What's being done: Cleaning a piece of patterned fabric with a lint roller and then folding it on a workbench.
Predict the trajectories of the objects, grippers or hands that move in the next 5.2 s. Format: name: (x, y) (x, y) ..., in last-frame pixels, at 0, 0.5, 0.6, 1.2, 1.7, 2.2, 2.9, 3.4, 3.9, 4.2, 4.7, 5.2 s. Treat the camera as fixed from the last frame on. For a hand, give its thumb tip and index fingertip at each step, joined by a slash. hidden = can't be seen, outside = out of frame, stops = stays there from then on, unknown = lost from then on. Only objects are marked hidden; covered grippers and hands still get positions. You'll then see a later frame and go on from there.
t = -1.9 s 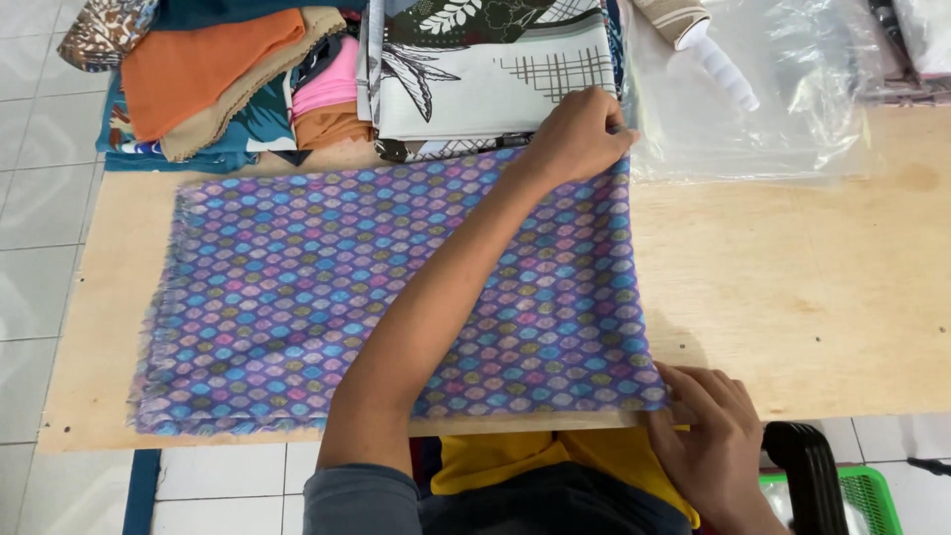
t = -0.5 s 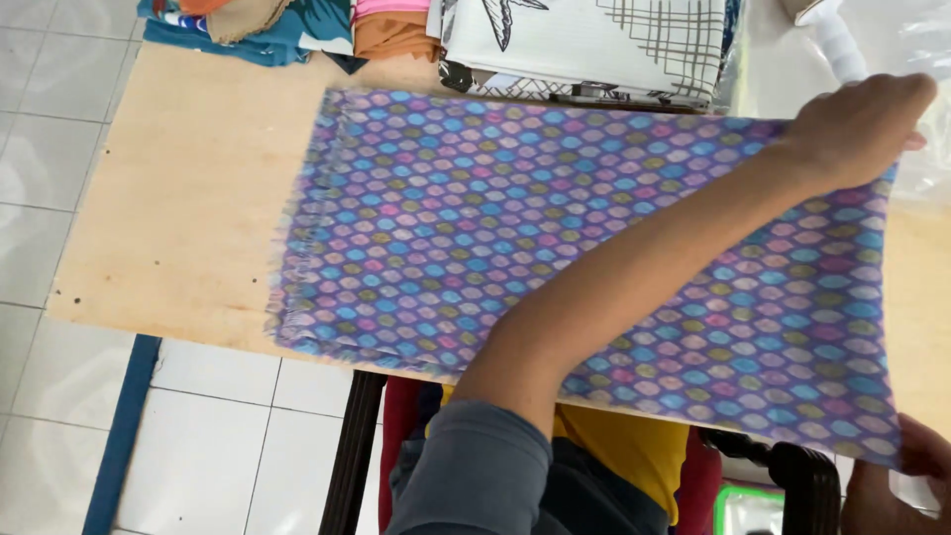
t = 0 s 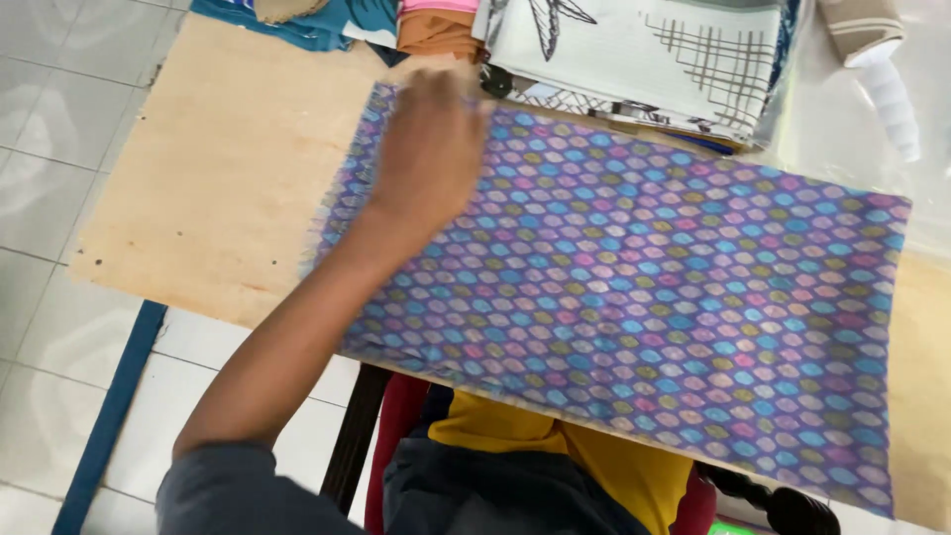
purple patterned fabric: (617, 282) (617, 282) (601, 271) (582, 254) (573, 254) (584, 271) (617, 283) stops
left hand: (488, 109)/(474, 105) (384, 245)/(333, 224) (364, 272)/(306, 250) (370, 281)/(328, 280) (340, 312)/(322, 319) (330, 317)/(316, 319) (419, 232)/(415, 174) (507, 161)/(501, 97) (574, 197)/(576, 116) (526, 178)/(519, 113) (475, 155)/(455, 91) (465, 156)/(447, 82)

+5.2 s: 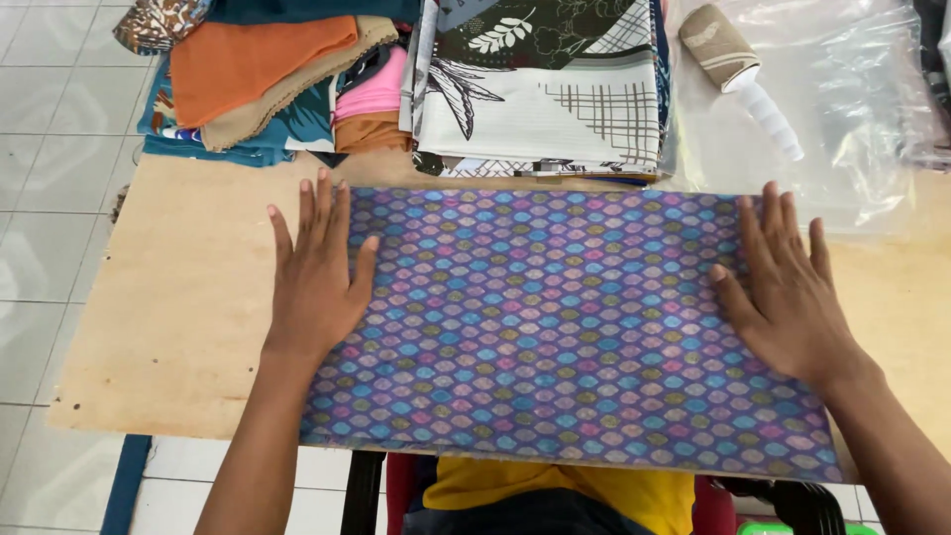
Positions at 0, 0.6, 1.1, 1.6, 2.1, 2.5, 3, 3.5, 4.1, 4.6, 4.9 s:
lint roller with white handle: (736, 71) (736, 71) (792, 172) (848, 271) (888, 410) (839, 352) (818, 399) (777, 307) (810, 358) (785, 341) (781, 348)
left hand: (373, 240)/(343, 181) (491, 321)/(502, 284) (700, 220)/(731, 204) (764, 212)/(804, 201) (755, 215)/(803, 203) (758, 225)/(803, 209) (742, 244)/(773, 223) (731, 240)/(748, 239) (740, 242)/(757, 239) stops
right hand: (719, 271)/(742, 193) (797, 173)/(804, 145) unknown

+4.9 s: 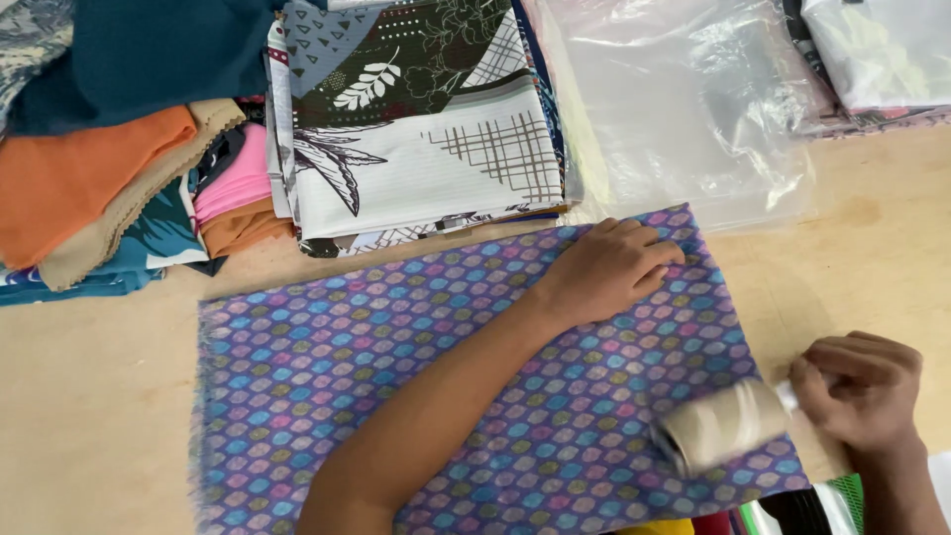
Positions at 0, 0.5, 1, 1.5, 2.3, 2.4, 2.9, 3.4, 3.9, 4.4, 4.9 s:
lint roller with white handle: (728, 424) (756, 417) (731, 430) (758, 458) (729, 371) (721, 410) (752, 443) (718, 377) (738, 451) (722, 389) (740, 449)
right hand: (812, 357)/(821, 395) (831, 361)/(810, 384) (806, 363)/(805, 395) (819, 374)/(805, 395) (820, 346)/(802, 383) (802, 358)/(797, 394) (817, 366)/(802, 396) (813, 349)/(806, 388) (803, 365)/(797, 402) (809, 347)/(803, 391) (802, 358)/(794, 398)

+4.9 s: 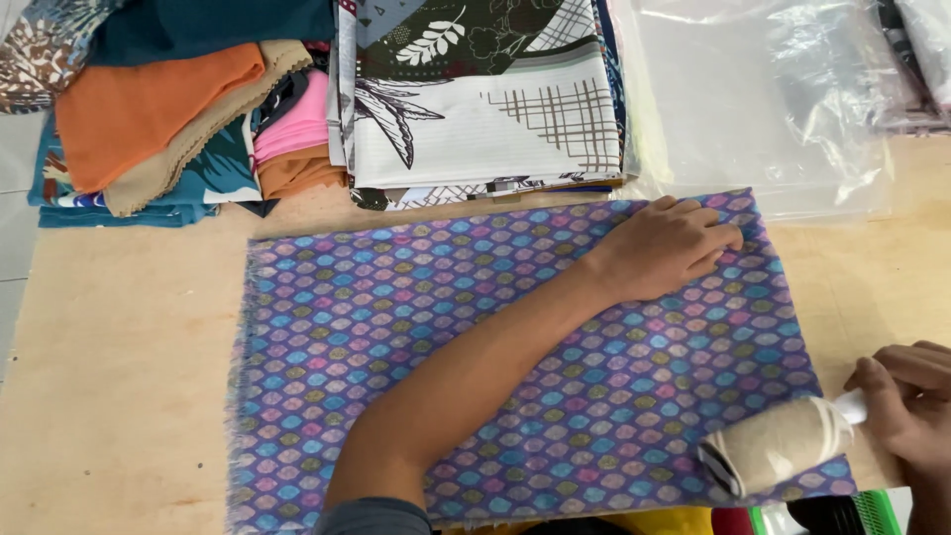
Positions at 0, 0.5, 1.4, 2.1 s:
lint roller with white handle: (782, 441) (768, 388) (849, 365) (564, 424)
left hand: (719, 255)/(733, 247) (717, 258)/(734, 249) (731, 271)/(764, 248) (549, 530)/(548, 529)
right hand: (862, 351)/(847, 394) (866, 347)/(893, 411) (949, 346)/(906, 373) (696, 508)/(667, 466)

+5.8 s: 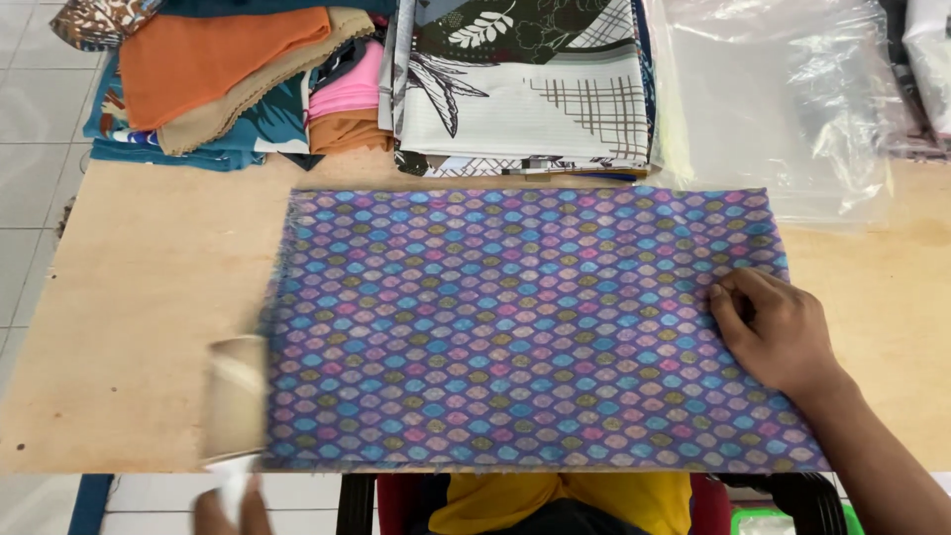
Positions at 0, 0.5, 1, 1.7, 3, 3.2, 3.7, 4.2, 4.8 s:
lint roller with white handle: hidden hidden (196, 380) (395, 279) (224, 253) (337, 279) (239, 248) (263, 247) (290, 256)
right hand: (716, 294)/(724, 302) (712, 290)/(717, 297) (715, 288)/(718, 293) (720, 212)/(724, 219) (702, 207)/(710, 215) stops

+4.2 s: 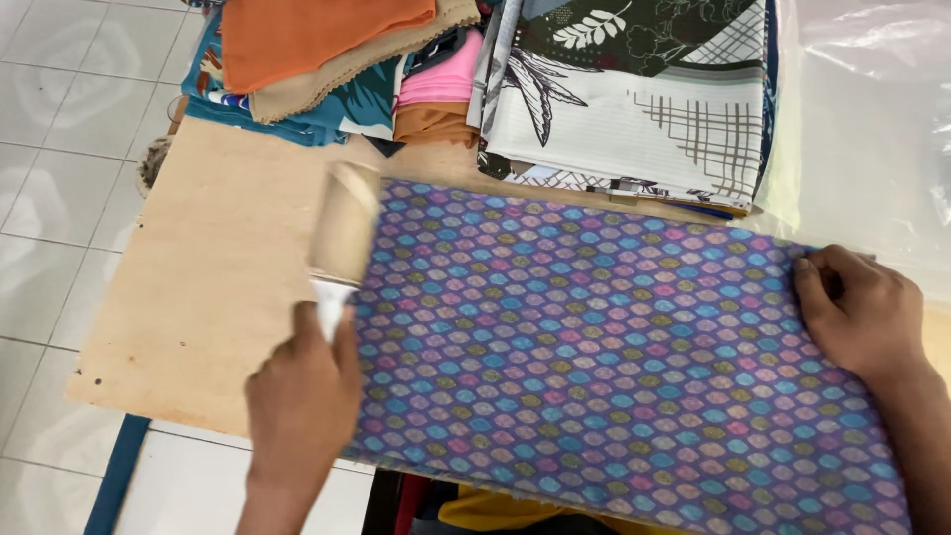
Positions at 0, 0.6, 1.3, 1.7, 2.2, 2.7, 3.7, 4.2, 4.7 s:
lint roller with white handle: (343, 241) (363, 250) (450, 229) (432, 223) (356, 213) (362, 213) (454, 236) (477, 459) (397, 433)
left hand: (359, 324)/(326, 327) (356, 322)/(326, 332) (426, 302)/(395, 315) (433, 303)/(404, 305) (376, 285)/(345, 308) (377, 278)/(347, 302) (441, 303)/(407, 307) outside/(414, 529) (360, 513)/outside

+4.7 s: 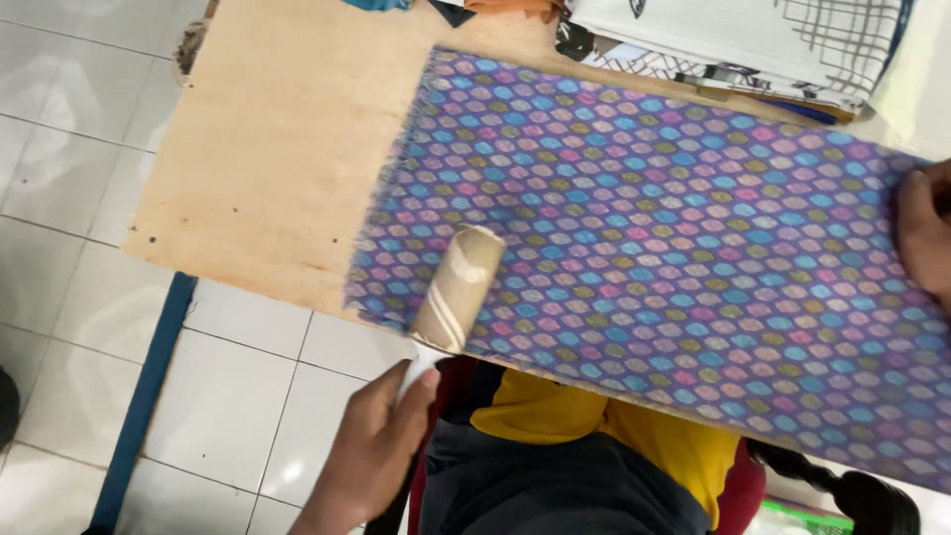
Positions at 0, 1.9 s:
lint roller with white handle: (453, 303) (302, 266)
left hand: (415, 370)/(415, 407) (346, 336)/(323, 356)
right hand: (916, 173)/(914, 198) (863, 319)/(861, 329)

